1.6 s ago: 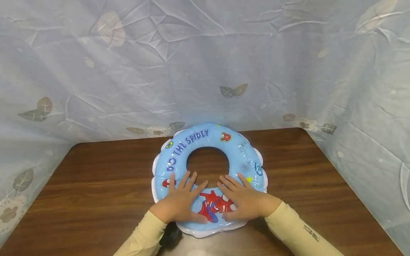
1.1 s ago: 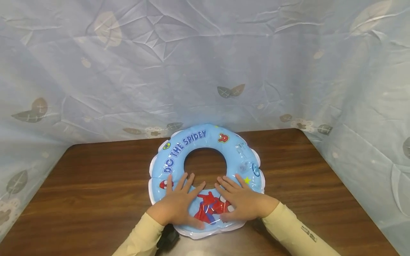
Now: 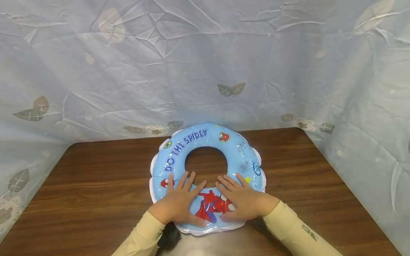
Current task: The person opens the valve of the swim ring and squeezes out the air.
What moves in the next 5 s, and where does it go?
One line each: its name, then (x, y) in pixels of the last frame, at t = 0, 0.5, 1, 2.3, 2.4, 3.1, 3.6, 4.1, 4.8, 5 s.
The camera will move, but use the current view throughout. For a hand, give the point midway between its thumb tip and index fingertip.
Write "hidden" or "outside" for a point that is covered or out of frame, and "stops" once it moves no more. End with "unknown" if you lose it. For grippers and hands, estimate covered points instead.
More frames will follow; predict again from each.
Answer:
left hand: (205, 201) (205, 201) (202, 191) (203, 194) (204, 194) (195, 185) (193, 188) (194, 188) unknown

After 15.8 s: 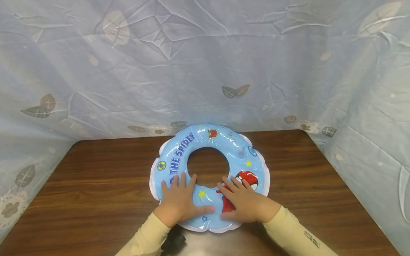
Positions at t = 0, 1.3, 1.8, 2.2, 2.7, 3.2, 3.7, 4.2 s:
right hand: (218, 200) (233, 197) (226, 191) unknown

